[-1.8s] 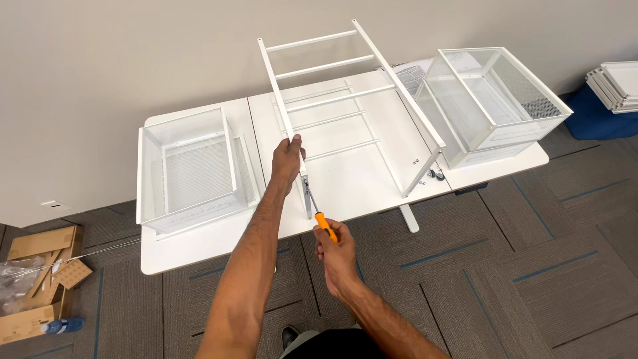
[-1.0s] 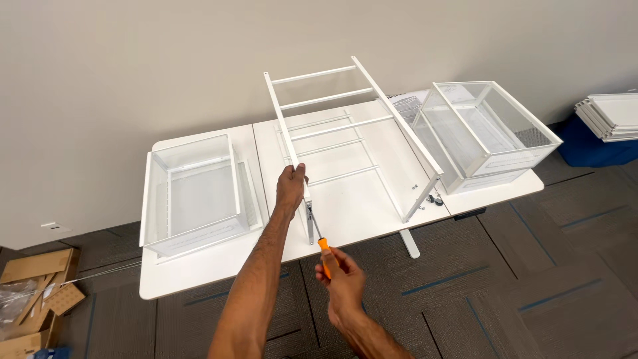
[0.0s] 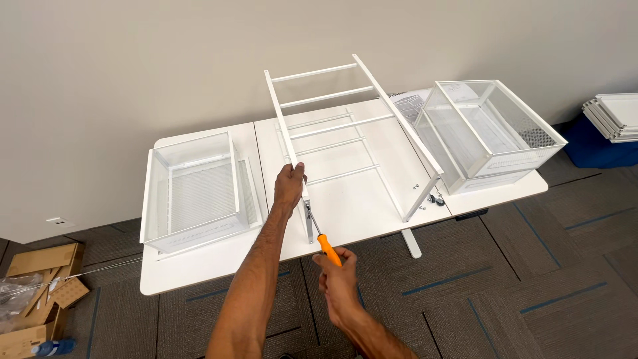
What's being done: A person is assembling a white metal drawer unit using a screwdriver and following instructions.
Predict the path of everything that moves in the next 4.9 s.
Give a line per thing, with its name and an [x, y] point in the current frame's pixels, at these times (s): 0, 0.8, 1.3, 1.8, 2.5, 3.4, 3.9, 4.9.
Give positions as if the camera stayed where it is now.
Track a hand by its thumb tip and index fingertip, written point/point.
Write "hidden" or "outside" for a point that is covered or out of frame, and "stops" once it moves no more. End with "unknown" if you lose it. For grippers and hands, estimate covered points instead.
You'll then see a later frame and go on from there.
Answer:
right hand: [318, 255]/[330, 254] [321, 253]/[327, 252] [316, 253]/[323, 255] [327, 242]/[311, 253] [327, 242]/[311, 249] [313, 255]/[330, 241] [320, 236]/[304, 240] [327, 242]/[322, 245]

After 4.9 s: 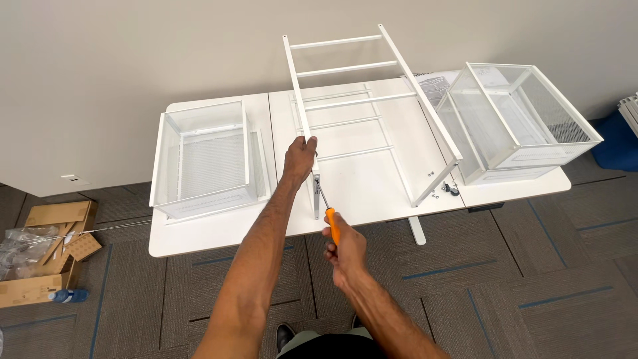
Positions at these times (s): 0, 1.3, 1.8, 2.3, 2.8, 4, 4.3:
orange-handled screwdriver: [331, 214] [329, 215] [331, 214] [327, 215] [332, 218] [408, 245] [438, 240]
left hand: [313, 139]/[313, 144] [315, 140]/[314, 147] [315, 139]/[314, 146] [316, 138]/[314, 145] [315, 138]/[313, 147] [297, 205]/[292, 198] [332, 232]/[334, 230]
right hand: [334, 218]/[329, 221] [334, 213]/[325, 218] [328, 216]/[330, 214] [331, 212]/[316, 212] [330, 206]/[325, 208] [409, 239]/[397, 243] [439, 240]/[429, 240]

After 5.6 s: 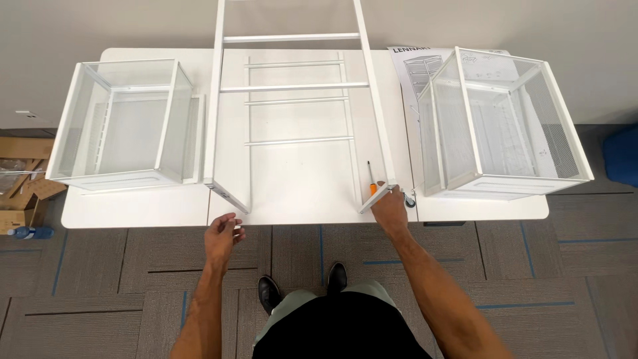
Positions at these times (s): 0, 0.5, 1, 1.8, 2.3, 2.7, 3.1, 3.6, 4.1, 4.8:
white metal drawer unit frame: [297, 105] [297, 105] [291, 102] [288, 65] [285, 74] [287, 103] [282, 100] [284, 105] [286, 107] [265, 99]
left hand: [233, 222]/[235, 217] [182, 149]/[205, 149] [206, 131]/[222, 143] [202, 168]/[221, 175] [188, 150]/[207, 160] [190, 142]/[210, 152] [181, 137]/[205, 144] [184, 138]/[208, 145] [187, 135]/[212, 142] [228, 119]/[246, 102]
right hand: [373, 202]/[381, 186] [408, 137]/[382, 144] [388, 134]/[367, 154] [387, 159]/[373, 151] [381, 148]/[384, 129] [379, 153]/[379, 132] [373, 150]/[375, 129] [373, 148]/[376, 131] [368, 148]/[377, 131] [366, 165]/[375, 153]

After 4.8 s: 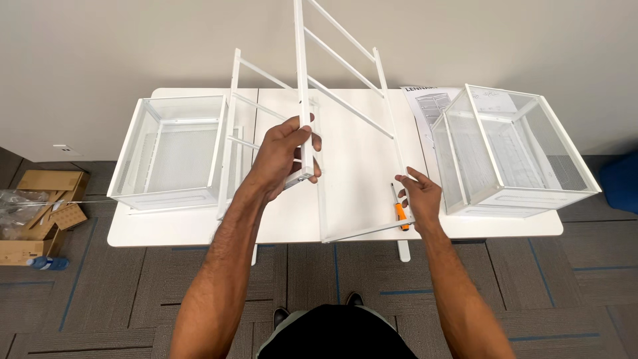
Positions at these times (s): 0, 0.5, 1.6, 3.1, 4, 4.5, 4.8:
left hand: [308, 132]/[318, 121] [350, 121]/[353, 124] [234, 155]/[213, 147] [245, 156]/[269, 162] [383, 237]/[380, 241] [427, 218]/[417, 219] [414, 210]/[407, 210]
right hand: [403, 180]/[409, 170] [370, 182]/[384, 168] [396, 169]/[397, 142] [403, 160]/[397, 156] [428, 271]/[421, 269] [448, 267]/[438, 268] [432, 254]/[422, 254]

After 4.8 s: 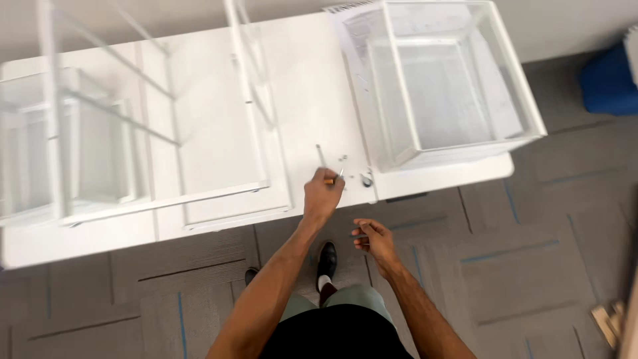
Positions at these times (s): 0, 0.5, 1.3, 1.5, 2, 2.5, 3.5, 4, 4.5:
small black caster wheel: [340, 176] [133, 245] [72, 236] [71, 234] [70, 235] [68, 233] [76, 228] [61, 235] [64, 239]
left hand: [336, 179]/[332, 178] [148, 248]/[140, 235] [94, 238]/[95, 220] [90, 235]/[94, 218] [85, 234]/[90, 220] [86, 232]/[92, 217] [84, 224]/[89, 214] [68, 232]/[82, 218] [231, 230]/[234, 221]
right hand: [363, 223]/[353, 224] [163, 253]/[155, 246] [104, 241]/[90, 205] [91, 246]/[87, 206] [79, 258]/[91, 205] [82, 255]/[93, 203] [77, 238]/[89, 208] [84, 244]/[78, 207] [288, 237]/[289, 227]

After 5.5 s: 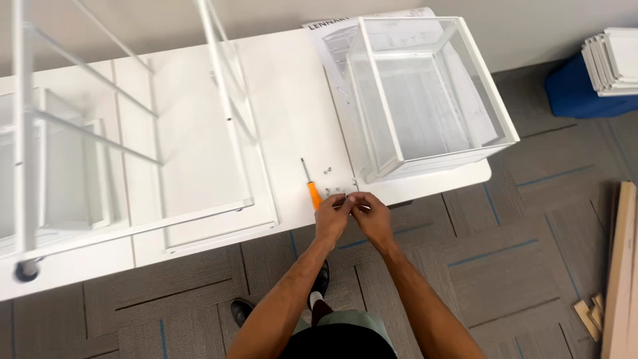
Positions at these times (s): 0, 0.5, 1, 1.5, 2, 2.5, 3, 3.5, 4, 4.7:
small black caster wheel: [349, 199] [262, 235] [260, 213] [257, 208] [260, 209] [259, 210] [257, 207] [249, 218] stops
left hand: [352, 197]/[345, 195] [264, 243]/[263, 225] [272, 223]/[267, 206] [266, 215]/[260, 203] [264, 218]/[254, 206] [261, 218]/[255, 206] [259, 212]/[255, 202] [168, 246]/[173, 233] [4, 220]/[47, 207] [12, 232]/[38, 211]
right hand: [350, 202]/[351, 196] [285, 186]/[276, 173] [266, 227]/[243, 173] [262, 241]/[238, 186] [260, 234]/[238, 186] [263, 226]/[242, 167] [260, 218]/[243, 170] [249, 228]/[237, 183] [239, 240]/[229, 182] [244, 218]/[235, 176]

